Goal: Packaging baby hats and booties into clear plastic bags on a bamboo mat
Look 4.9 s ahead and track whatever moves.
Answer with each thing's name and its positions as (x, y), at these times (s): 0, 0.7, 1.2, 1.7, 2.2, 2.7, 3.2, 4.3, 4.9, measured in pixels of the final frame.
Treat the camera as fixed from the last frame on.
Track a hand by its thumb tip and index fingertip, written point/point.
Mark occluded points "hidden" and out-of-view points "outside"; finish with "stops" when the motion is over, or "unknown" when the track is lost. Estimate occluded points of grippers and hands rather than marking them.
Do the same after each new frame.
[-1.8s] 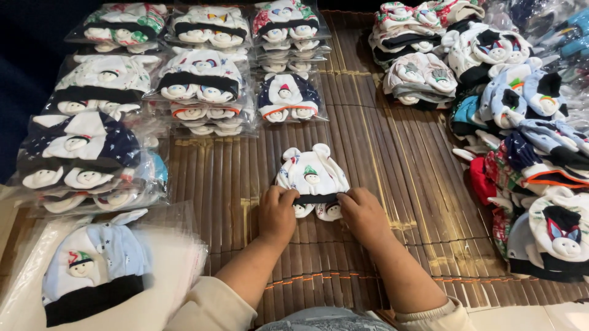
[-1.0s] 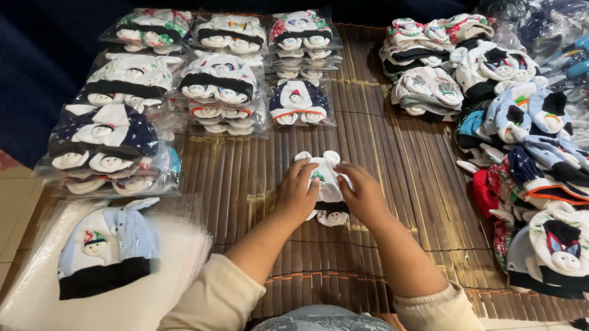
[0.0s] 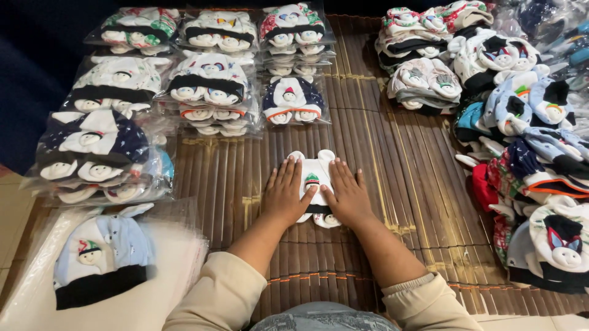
white bear-ear baby hat with matching booties: (313, 188) (307, 195) (307, 195) (307, 195) (307, 195) (307, 195) (310, 191) (356, 197) (359, 201)
clear plastic bag: hidden hidden hidden (118, 285) (162, 264) (232, 234) (244, 234) (248, 207) (243, 200)
left hand: (314, 189)/(298, 162) (189, 280)/(176, 244) (179, 262)/(169, 238) (178, 253)/(172, 228) (171, 252)/(160, 230) (213, 258)/(193, 230) (258, 243)/(240, 218) (282, 212)/(267, 197) (340, 213)/(352, 203)
right hand: (322, 187)/(331, 164) (326, 189)/(325, 171) (252, 240)/(245, 226) (192, 256)/(193, 235) (223, 236)/(218, 229) (285, 216)/(284, 192) (332, 196)/(349, 197) (376, 194)/(387, 186) (368, 204)/(386, 200)

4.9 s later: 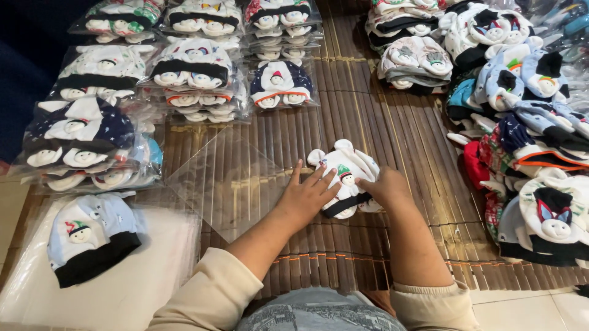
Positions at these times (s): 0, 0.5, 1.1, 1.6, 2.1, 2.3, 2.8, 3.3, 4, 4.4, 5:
white bear-ear baby hat with matching booties: (346, 180) (336, 179) (330, 177) (333, 176) (331, 176) (332, 176) (331, 174) (331, 173) (281, 214) (286, 228) (297, 201)
left hand: (328, 193)/(340, 183) (335, 202)/(341, 194) (321, 199)/(320, 185) (299, 214)/(289, 193) (269, 217)/(265, 205) (264, 211)/(274, 192) (271, 222)/(274, 204) (262, 219)/(267, 205) (260, 207)/(257, 202) (259, 205)/(257, 198) (266, 211)/(263, 204)
right hand: (358, 185)/(377, 181) (344, 182)/(356, 165) (321, 211)/(326, 182) (328, 196)/(321, 184) (328, 196)/(323, 185) (328, 193)/(324, 184) (328, 192)/(324, 182) (340, 192)/(332, 179) (308, 240)/(293, 223) (318, 244)/(299, 229) (316, 205)/(310, 192)

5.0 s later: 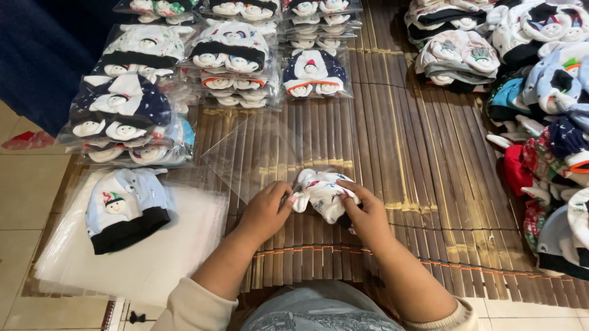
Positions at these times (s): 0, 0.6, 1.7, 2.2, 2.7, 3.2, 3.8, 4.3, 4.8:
white bear-ear baby hat with matching booties: (325, 194) (319, 193) (322, 193) (317, 195) (319, 185) (314, 180) (312, 178) (317, 178) (310, 171)
clear plastic bag: (262, 164) (266, 163) (285, 170) (289, 177) (298, 175) (309, 181) (307, 180) (313, 182) (308, 178)
left hand: (292, 201)/(289, 194) (290, 203)/(288, 197) (323, 219)/(334, 190) (323, 223)/(321, 186) (334, 221)/(340, 187) (348, 223)/(352, 188) (344, 229)/(348, 194) (346, 238)/(356, 205) (348, 237)/(357, 205)
right hand: (343, 200)/(337, 186) (329, 208)/(328, 189) (332, 215)/(341, 193) (319, 234)/(334, 202) (338, 224)/(348, 204) (332, 216)/(337, 196) (326, 221)/(322, 196) (321, 218)/(316, 191) (298, 203)/(292, 180)

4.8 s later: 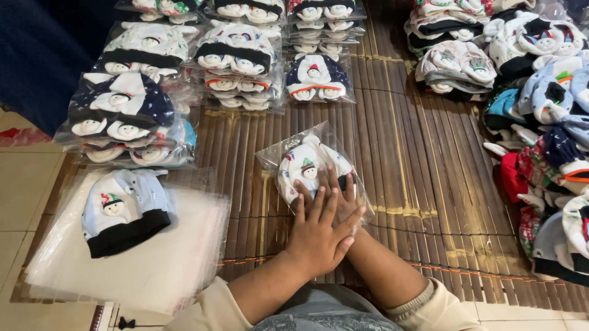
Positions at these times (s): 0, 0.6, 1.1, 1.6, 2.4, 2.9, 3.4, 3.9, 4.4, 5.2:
white bear-ear baby hat with matching booties: (315, 172) (312, 168) (312, 167) (313, 168) (323, 171) (330, 177) stops
clear plastic bag: (315, 178) (317, 182) (316, 182) (318, 187) (327, 192) (330, 197) stops
left hand: (352, 238)/(361, 206) (354, 238)/(365, 208) (354, 250)/(363, 215) (287, 201)/(271, 175) (280, 177)/(273, 157) (288, 167)/(281, 154) (303, 158)/(300, 134) (330, 176)/(334, 145) stops
right hand: (300, 204)/(295, 181) (301, 206)/(298, 183) (310, 222)/(309, 193) (369, 263)/(359, 257) (369, 196)/(371, 197) (367, 183)/(366, 185) (368, 164)/(376, 164) (336, 175)/(338, 148) (335, 174)/(337, 150) (341, 175)/(347, 151)

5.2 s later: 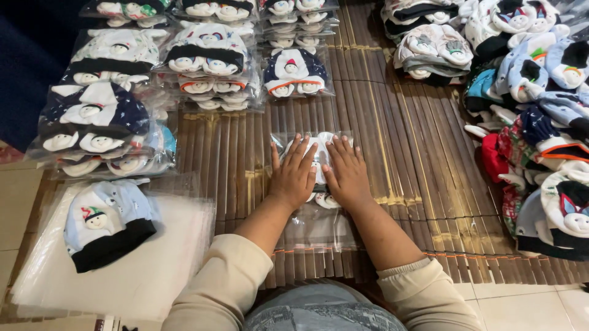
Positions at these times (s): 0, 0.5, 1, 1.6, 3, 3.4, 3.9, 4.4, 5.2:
clear plastic bag: (316, 190) (319, 193) (317, 193) (319, 192) (318, 193) (319, 193) (321, 188) (321, 178) (316, 169)
left hand: (314, 167)/(316, 143) (275, 198)/(268, 201) (275, 208)/(272, 209) (276, 210)/(275, 207) (279, 202)/(278, 202) (280, 206)/(277, 205) (276, 196)/(277, 195) (276, 192)/(275, 189) (279, 209)/(276, 202)
right hand: (325, 168)/(329, 144) (367, 199)/(368, 195) (364, 208)/(365, 207) (365, 209)/(365, 207) (365, 205)/(363, 206) (361, 210)/(362, 209) (370, 199)/(371, 198) (371, 195)/(372, 192) (359, 205)/(364, 196)

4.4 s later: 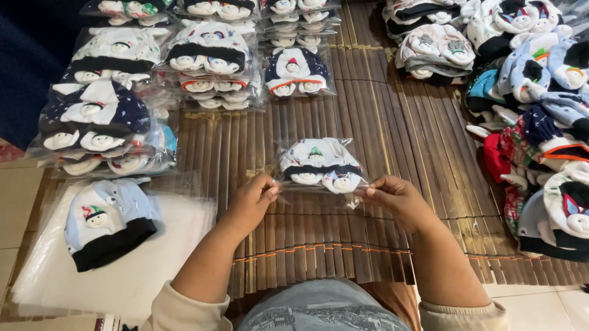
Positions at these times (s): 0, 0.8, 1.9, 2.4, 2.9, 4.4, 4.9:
left hand: (275, 189)/(274, 186) (278, 205)/(275, 199) (271, 199)/(267, 194) (316, 161)/(310, 134) (328, 166)/(318, 136) (324, 165)/(315, 143) (326, 166)/(314, 143)
right hand: (370, 191)/(371, 189) (358, 202)/(362, 193) (358, 212)/(366, 206) (321, 165)/(326, 141) (317, 166)/(327, 141) (315, 167)/(324, 148) (316, 169)/(323, 148)

